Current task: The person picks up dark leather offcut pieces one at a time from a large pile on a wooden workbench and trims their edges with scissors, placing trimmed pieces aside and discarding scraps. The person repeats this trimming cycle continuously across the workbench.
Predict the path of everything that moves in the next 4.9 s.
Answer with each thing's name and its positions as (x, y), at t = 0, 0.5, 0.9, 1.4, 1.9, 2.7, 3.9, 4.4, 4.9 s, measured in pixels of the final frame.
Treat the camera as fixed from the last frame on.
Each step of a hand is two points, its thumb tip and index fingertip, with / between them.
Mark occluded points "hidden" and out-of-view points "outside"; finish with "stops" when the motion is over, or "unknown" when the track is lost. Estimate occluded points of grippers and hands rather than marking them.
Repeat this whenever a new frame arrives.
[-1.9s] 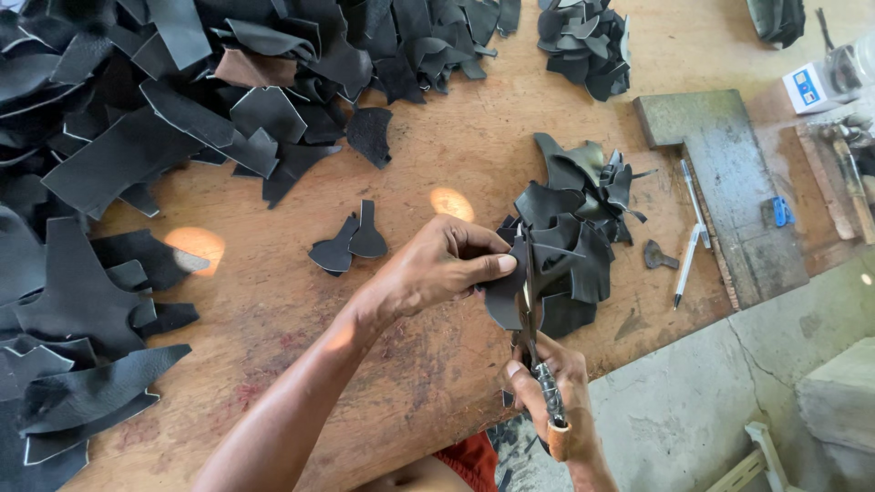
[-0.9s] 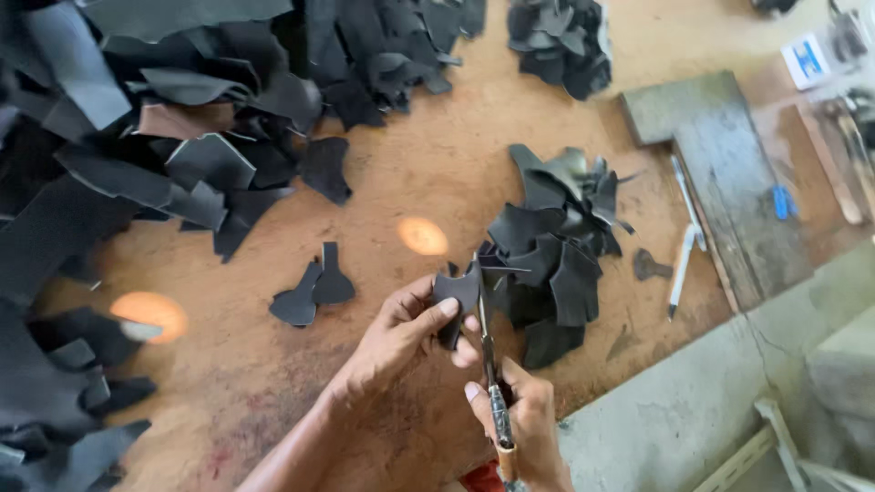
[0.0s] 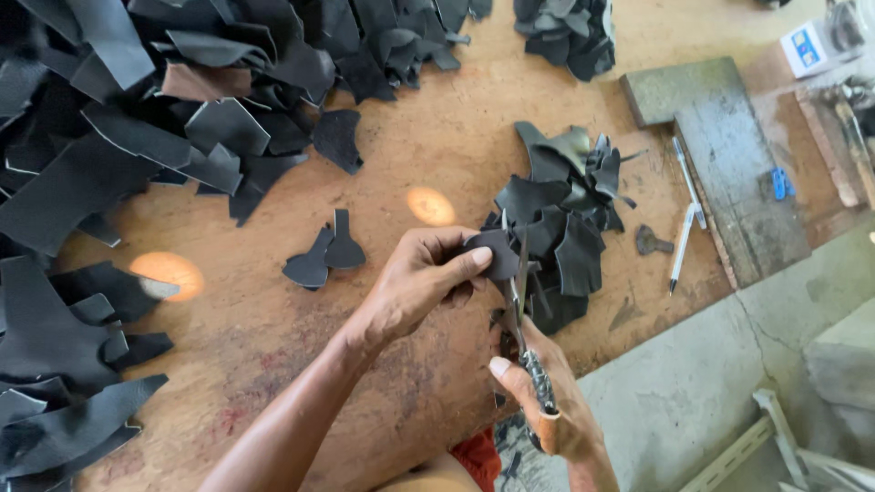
metal scissors with wrapped handles: (518, 321) (527, 318) (520, 314) (522, 318) (520, 324) (508, 327) (511, 322) (512, 323) (497, 324)
small paddle-shaped black leather piece: (494, 254) (502, 260) (497, 257) (498, 262) (494, 265) (480, 262) (472, 268) (469, 234) (476, 244)
left hand: (485, 254)/(499, 252) (494, 258)/(509, 256) (487, 256)/(503, 256) (489, 259)/(504, 264) (489, 262)/(501, 271) (483, 263)/(491, 261) (480, 270)/(490, 270) (467, 263)/(469, 261) (464, 264)/(479, 261)
right hand: (499, 365)/(488, 307) (504, 363)/(500, 344) (497, 361)/(494, 310) (497, 369)/(495, 357) (499, 371)/(499, 369) (484, 363)/(480, 363) (495, 363)/(492, 372) (493, 377)/(492, 368) (474, 367)/(476, 342)

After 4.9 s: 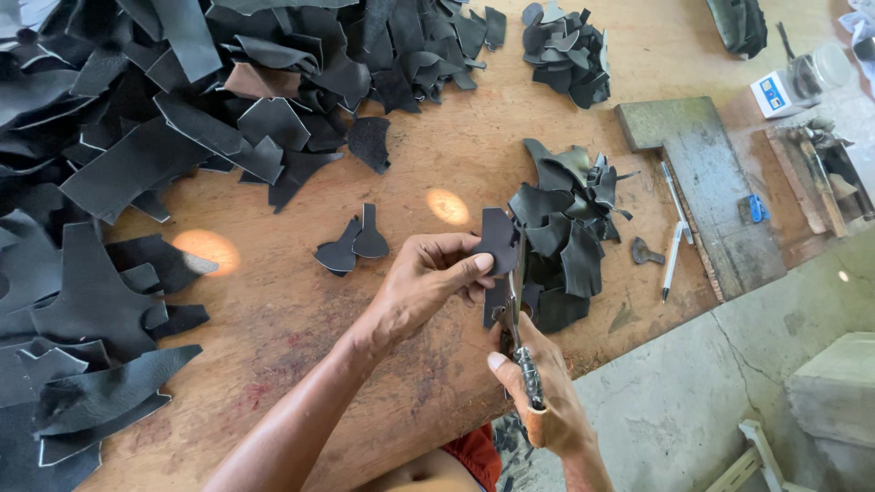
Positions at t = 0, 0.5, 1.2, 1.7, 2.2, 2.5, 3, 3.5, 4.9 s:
small paddle-shaped black leather piece: (498, 243) (501, 244) (506, 243) (510, 241) (511, 243) (511, 248) (515, 254) (511, 257) (512, 277)
left hand: (487, 260)/(499, 260) (488, 262)/(500, 259) (496, 257)/(509, 254) (499, 256)/(512, 256) (502, 257)/(511, 261) (502, 260)/(510, 265) (502, 260)/(514, 258) (504, 259)/(512, 262) (509, 268)/(504, 265)
right hand: (495, 356)/(494, 335) (497, 354)/(494, 336) (498, 351)/(496, 332) (501, 353)/(502, 342) (508, 356)/(510, 357) (513, 361)/(514, 365) (501, 353)/(497, 342) (505, 353)/(502, 346) (509, 358)/(497, 319)

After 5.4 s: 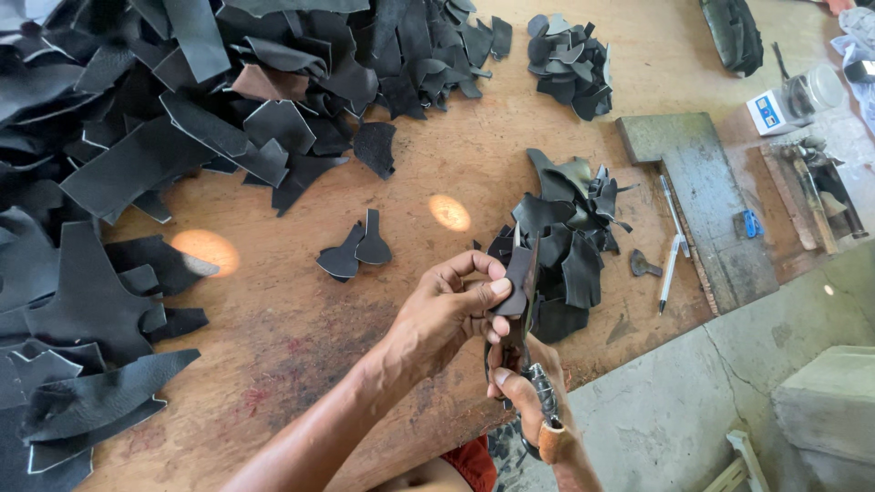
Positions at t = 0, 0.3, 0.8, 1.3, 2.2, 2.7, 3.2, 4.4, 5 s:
metal scissors with wrapped handles: (521, 339) (513, 338) (503, 335) (496, 340) (538, 329) (557, 331) (560, 331) (614, 349) (618, 371)
small paddle-shaped black leather piece: (515, 287) (509, 284) (502, 285) (495, 300) (394, 255) stops
branched black leather offcut: (495, 316) (495, 316) (495, 316) (495, 316) (495, 316) (495, 316) (495, 316) (495, 316) (526, 351)
thin black leather scrap: hidden (481, 249) (481, 249) (481, 249) (481, 249) (489, 271) hidden hidden hidden
left hand: (502, 282)/(501, 277) (495, 282)/(496, 279) (490, 283)/(492, 282) (495, 284)/(498, 298) (399, 251)/(387, 213) (475, 278)/(488, 267) (451, 277)/(476, 258) (467, 377)/(496, 348) (524, 350)/(513, 342)
right hand: (500, 371)/(495, 362) (494, 368)/(489, 364) (489, 362)/(480, 355) (484, 373)/(473, 366) (518, 350)/(516, 356) (527, 351)/(531, 352) (529, 350)/(532, 352) (569, 372)/(571, 371) (573, 394)/(571, 402)

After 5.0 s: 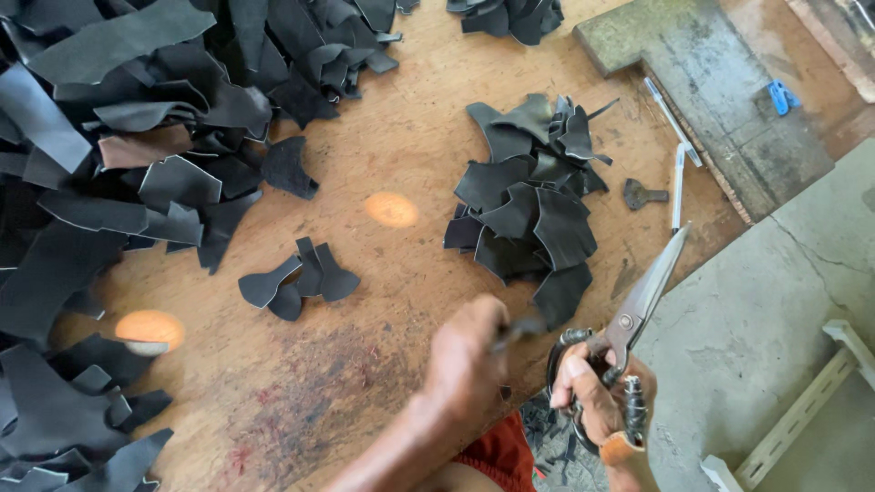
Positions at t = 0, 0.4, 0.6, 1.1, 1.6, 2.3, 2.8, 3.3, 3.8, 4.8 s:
metal scissors with wrapped handles: (622, 328) (559, 345) (553, 335) (545, 336) (515, 336) (609, 345) (592, 325) (554, 337) (530, 342) (488, 299)
branched black leather offcut: (517, 329) (445, 244) (448, 244) (448, 248) (401, 254) (228, 147) stops
broad angular black leather piece: (462, 231) (462, 231) (462, 231) (462, 231) (462, 231) (462, 231) (495, 231) (426, 217) (456, 241) (436, 214)
left hand: (514, 329)/(498, 323) (441, 275)/(452, 236) (440, 278)/(452, 244) (442, 272)/(454, 249) (392, 252)/(393, 231) (538, 382)/(549, 345) (504, 241)/(487, 223) (426, 255)/(408, 259) (443, 277)/(432, 253) (452, 239)/(448, 225)
right hand: (575, 365)/(576, 373) (546, 396)/(542, 380) (537, 388)/(537, 376) (533, 384)/(532, 380) (502, 380)/(504, 370) (570, 386)/(565, 369) (559, 359)/(560, 366) (531, 382)/(529, 376) (513, 372)/(531, 374) (471, 338)/(471, 286)

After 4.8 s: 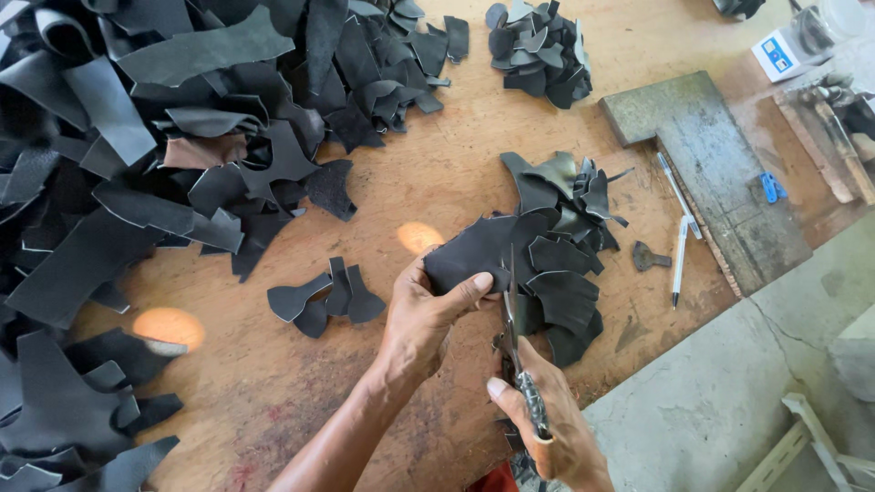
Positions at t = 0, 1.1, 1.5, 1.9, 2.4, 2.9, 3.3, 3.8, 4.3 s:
metal scissors with wrapped handles: (513, 342) (510, 355) (517, 363) (514, 349) (514, 340) (518, 331) stops
broad angular black leather piece: (474, 254) (475, 268) (487, 261) (501, 258) (503, 257) (509, 255) (511, 257) (511, 260) (515, 273)
left hand: (486, 280)/(480, 265) (492, 293)/(479, 277) (476, 281)/(478, 269) (482, 275)/(481, 245) (487, 276)/(488, 250) (493, 269)/(494, 247) (492, 270)/(494, 245) (489, 264)/(492, 252) (504, 276)/(507, 267)
right hand: (495, 377)/(495, 326) (492, 387)/(490, 392) (502, 396)/(507, 399) (498, 390)/(498, 364) (497, 380)/(498, 363) (501, 377)/(505, 373) (506, 375)/(505, 374) (505, 378)/(505, 379) (504, 367)/(502, 354)

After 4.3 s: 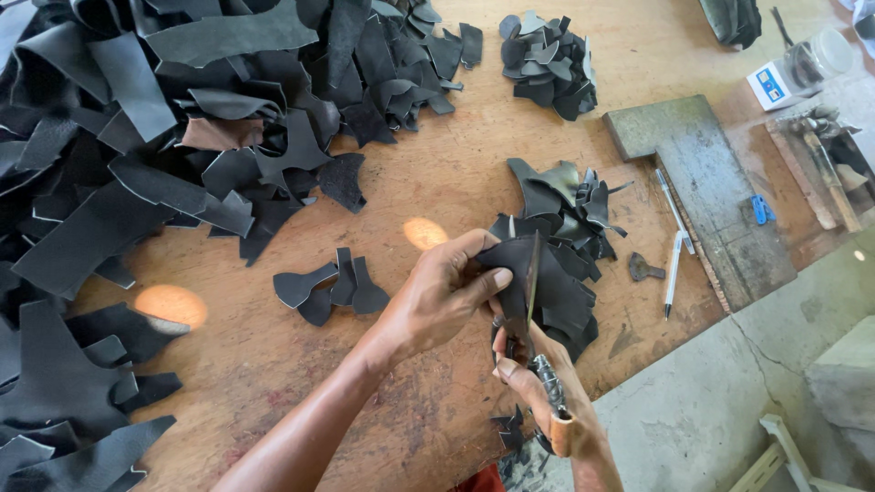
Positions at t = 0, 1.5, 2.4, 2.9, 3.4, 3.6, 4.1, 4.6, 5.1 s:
metal scissors with wrapped handles: (522, 331) (516, 335) (528, 331) (527, 351) (514, 356) (509, 355) (506, 351) (512, 340) (516, 337)
broad angular black leather piece: (524, 271) (519, 276) (519, 281) (505, 300) (493, 310) (488, 316) (478, 280) (485, 274) (491, 273)
left hand: (511, 275)/(513, 267) (507, 269)/(509, 271) (508, 265)/(520, 267) (506, 281)/(512, 288) (503, 300)/(504, 308) (502, 320)/(499, 316) (484, 287)/(494, 289) (495, 284)/(499, 289) (500, 282)/(507, 285)
right hand: (505, 365)/(501, 353) (492, 367)/(491, 371) (510, 369)/(512, 375) (511, 383)/(513, 390) (491, 386)/(495, 392) (488, 393)/(486, 396) (492, 391)/(490, 375) (488, 377)/(492, 359) (496, 377)/(495, 369)

